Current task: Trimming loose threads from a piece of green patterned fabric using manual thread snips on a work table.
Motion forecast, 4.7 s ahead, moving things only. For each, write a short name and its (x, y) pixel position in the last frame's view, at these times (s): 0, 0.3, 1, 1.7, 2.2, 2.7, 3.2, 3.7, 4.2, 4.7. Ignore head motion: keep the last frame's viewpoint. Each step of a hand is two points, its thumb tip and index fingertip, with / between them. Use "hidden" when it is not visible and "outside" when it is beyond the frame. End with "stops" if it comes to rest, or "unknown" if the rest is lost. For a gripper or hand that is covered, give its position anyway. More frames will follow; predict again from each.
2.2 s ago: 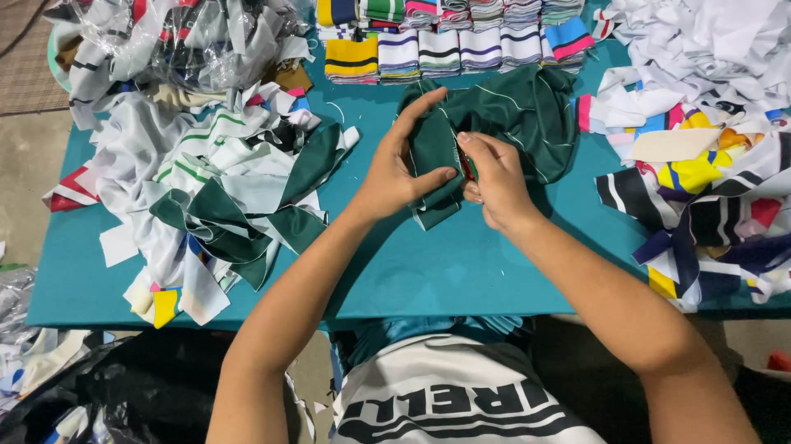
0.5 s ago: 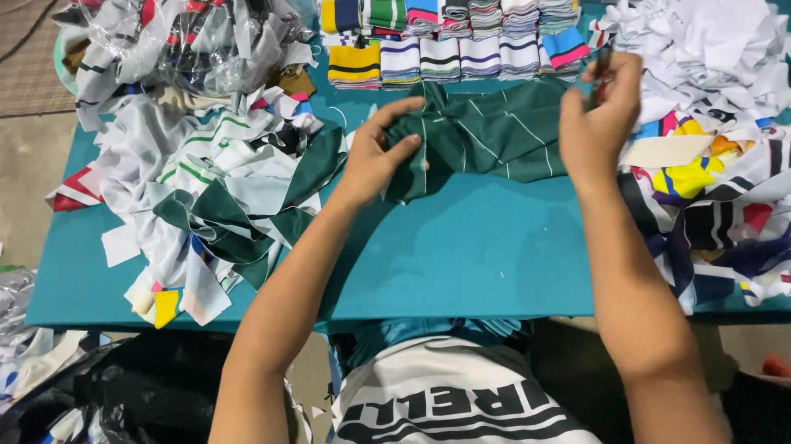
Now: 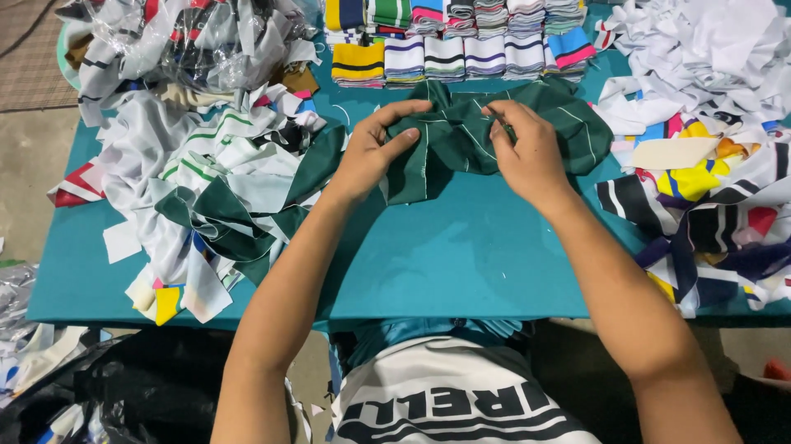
green fabric with white pinstripes: (484, 133) (484, 131) (483, 121) (500, 128) (502, 128) stops
red and green thread snips: (507, 131) (497, 147) (479, 156) (461, 167) (458, 167) (458, 158) (464, 166) stops
left hand: (415, 127)/(426, 98) (419, 140)/(417, 88) (425, 137)/(412, 85) (444, 153)/(435, 95) (442, 152)/(431, 90) (440, 149)/(425, 84) (451, 159)/(439, 89) (453, 161)/(440, 91) (457, 170)/(449, 97) (458, 171)/(448, 97)
right hand: (499, 122)/(484, 107) (472, 170)/(489, 146) (488, 129)/(469, 131) (459, 145)/(449, 161) (456, 147)/(441, 154) (459, 144)/(445, 151) (461, 146)/(447, 154) (462, 144)/(448, 156) (464, 143)/(453, 156) (465, 141)/(455, 156)

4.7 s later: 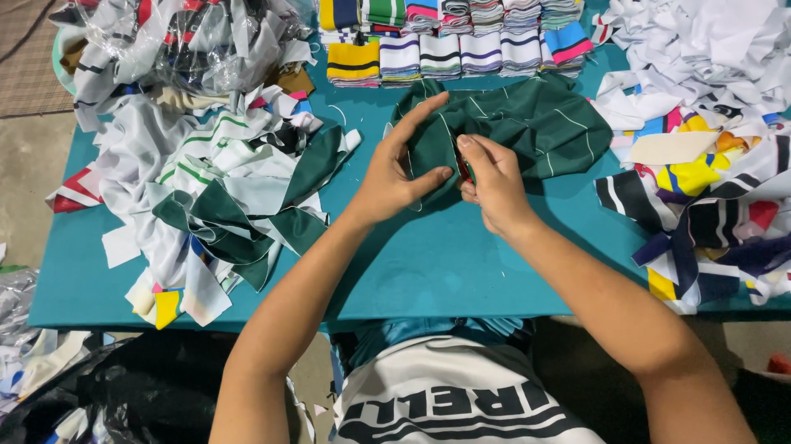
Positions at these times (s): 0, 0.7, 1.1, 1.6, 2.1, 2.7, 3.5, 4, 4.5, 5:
green fabric with white pinstripes: (503, 127) (503, 127) (503, 126) (503, 127) (471, 122) (422, 105) (454, 130) (453, 132) (485, 124) (489, 122)
red and green thread snips: (463, 163) (465, 164) (465, 165) (464, 164) (495, 144) (520, 118) (490, 147) (522, 115) (455, 171) (458, 161)
left hand: (455, 170)/(443, 96) (455, 173)/(445, 97) (456, 175)/(447, 96) (454, 180)/(447, 97) (384, 104)/(400, 81) (318, 80)/(280, 35) (404, 127)/(397, 80) (399, 125)/(404, 93) (435, 147)/(425, 90) (442, 153)/(425, 94)
right hand: (462, 139)/(453, 154) (461, 141)/(450, 152) (463, 140)/(454, 152) (464, 138)/(450, 154) (460, 138)/(474, 126) (515, 127)/(517, 109) (479, 159)/(489, 128) (498, 110)/(509, 87) (454, 146)/(434, 149) (459, 141)/(445, 145)

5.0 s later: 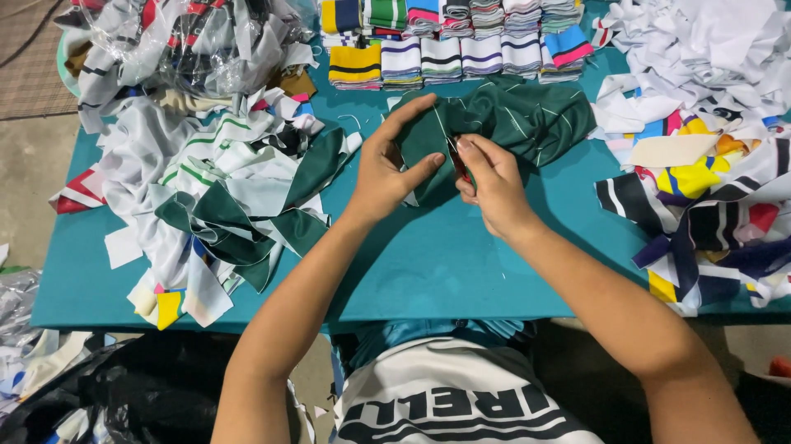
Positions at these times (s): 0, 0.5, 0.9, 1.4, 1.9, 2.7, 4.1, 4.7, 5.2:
green fabric with white pinstripes: (491, 123) (490, 125) (492, 124) (492, 124) (491, 124) (492, 121) (495, 123) (493, 123) (458, 126)
red and green thread snips: (460, 163) (460, 163) (461, 162) (463, 162) (463, 163) (468, 164) (469, 164) (472, 164) (527, 122)
left hand: (444, 155)/(427, 96) (445, 155)/(426, 95) (446, 155)/(425, 92) (446, 156)/(423, 91) (447, 157)/(424, 92) (452, 165)/(429, 91) (458, 176)/(437, 93) (458, 179)/(439, 95) (402, 116)/(383, 73)
right hand: (461, 142)/(446, 147) (461, 144)/(447, 147) (461, 143)/(447, 147) (462, 144)/(449, 148) (464, 143)/(453, 145) (468, 140)/(458, 144) (468, 139)/(463, 157) (471, 138)/(465, 156) (495, 133)/(513, 111)

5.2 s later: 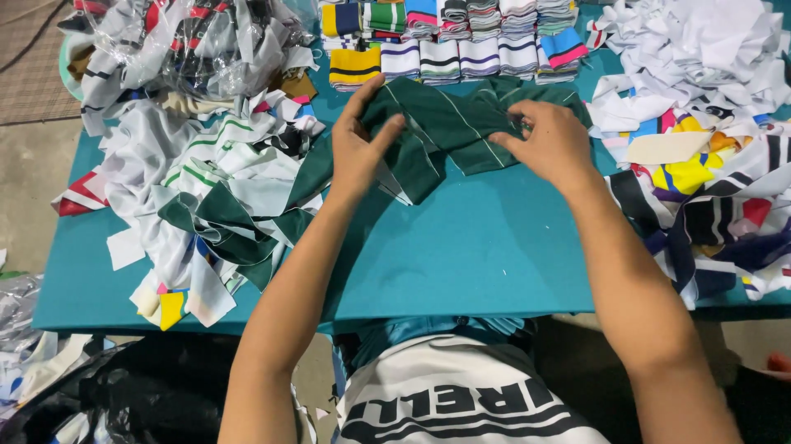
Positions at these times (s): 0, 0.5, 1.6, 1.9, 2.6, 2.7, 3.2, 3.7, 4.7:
green fabric with white pinstripes: (455, 130) (449, 145) (467, 161) (470, 158) (465, 147) (468, 143) (464, 136) (473, 144) (466, 133)
red and green thread snips: (523, 126) (528, 114) (520, 122) (525, 123) (525, 129) (529, 124) (558, 110) (477, 131) (490, 125)
left hand: (400, 119)/(381, 77) (386, 115)/(391, 87) (421, 148)/(429, 119) (425, 141)/(436, 123) (412, 120)/(417, 96) (410, 119)/(421, 103) (419, 109)/(410, 68) (437, 104)/(434, 69) (438, 108)/(439, 79)
right hand: (491, 136)/(509, 114) (488, 118)/(506, 101) (517, 128)/(505, 116) (502, 121)/(506, 104) (512, 128)/(516, 114) (512, 120)/(514, 110) (529, 106)/(531, 102) (458, 138)/(459, 117) (470, 115)/(475, 107)

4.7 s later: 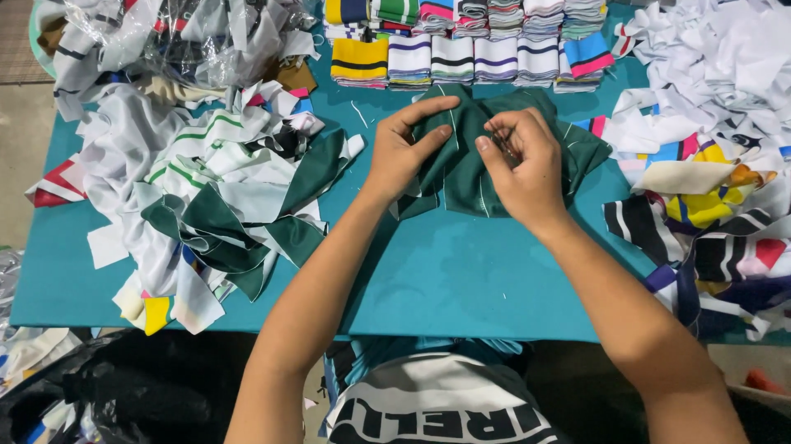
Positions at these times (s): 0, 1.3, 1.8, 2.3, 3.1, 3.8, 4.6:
green fabric with white pinstripes: (480, 154) (493, 138) (505, 136) (511, 138) stops
red and green thread snips: (506, 147) (479, 179) (485, 178) stops
left hand: (451, 125)/(455, 94) (451, 138)/(451, 91) (468, 153)/(464, 93) (462, 145)/(461, 100) (468, 152)/(468, 102) (464, 148)/(462, 96) (470, 160)/(472, 101)
right hand: (485, 135)/(491, 125) (478, 154)/(460, 152) (481, 153)/(469, 150) (486, 151)/(479, 157) (486, 152)/(475, 159) (486, 154)/(476, 160) (489, 150)/(485, 167)

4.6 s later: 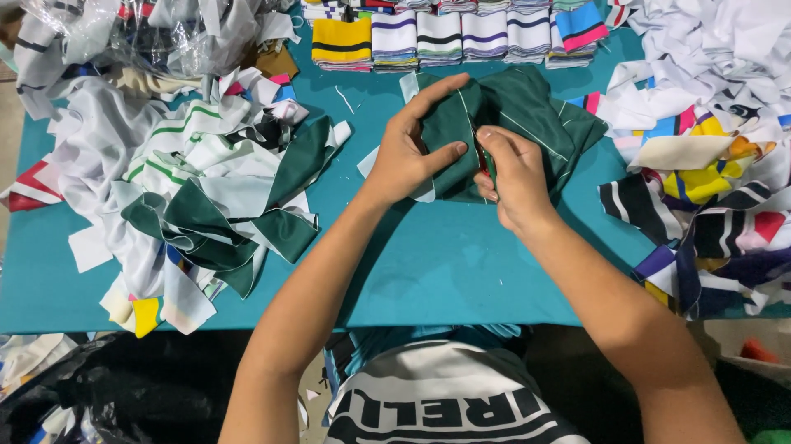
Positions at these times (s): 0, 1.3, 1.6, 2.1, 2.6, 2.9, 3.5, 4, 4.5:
green fabric with white pinstripes: (507, 121) (508, 119) (508, 119) (509, 118) (507, 118) (477, 135) (481, 113) (487, 112) (491, 115)
red and green thread snips: (484, 158) (486, 158) (488, 159) (488, 159) (487, 158) (527, 135) (623, 80) (596, 66) (464, 163)
left hand: (463, 143)/(462, 79) (468, 153)/(467, 79) (468, 154)/(468, 78) (468, 156)/(469, 78) (466, 160)/(469, 79) (420, 94)/(434, 71) (395, 105)/(385, 36) (408, 92)/(428, 64) (431, 114)/(425, 55)
right hand: (483, 132)/(479, 150) (487, 131)/(482, 146) (488, 130)/(486, 149) (489, 130)/(490, 153) (487, 131)/(480, 150) (486, 124)/(473, 135) (618, 95)/(612, 44) (587, 71)/(596, 45) (461, 142)/(458, 162)

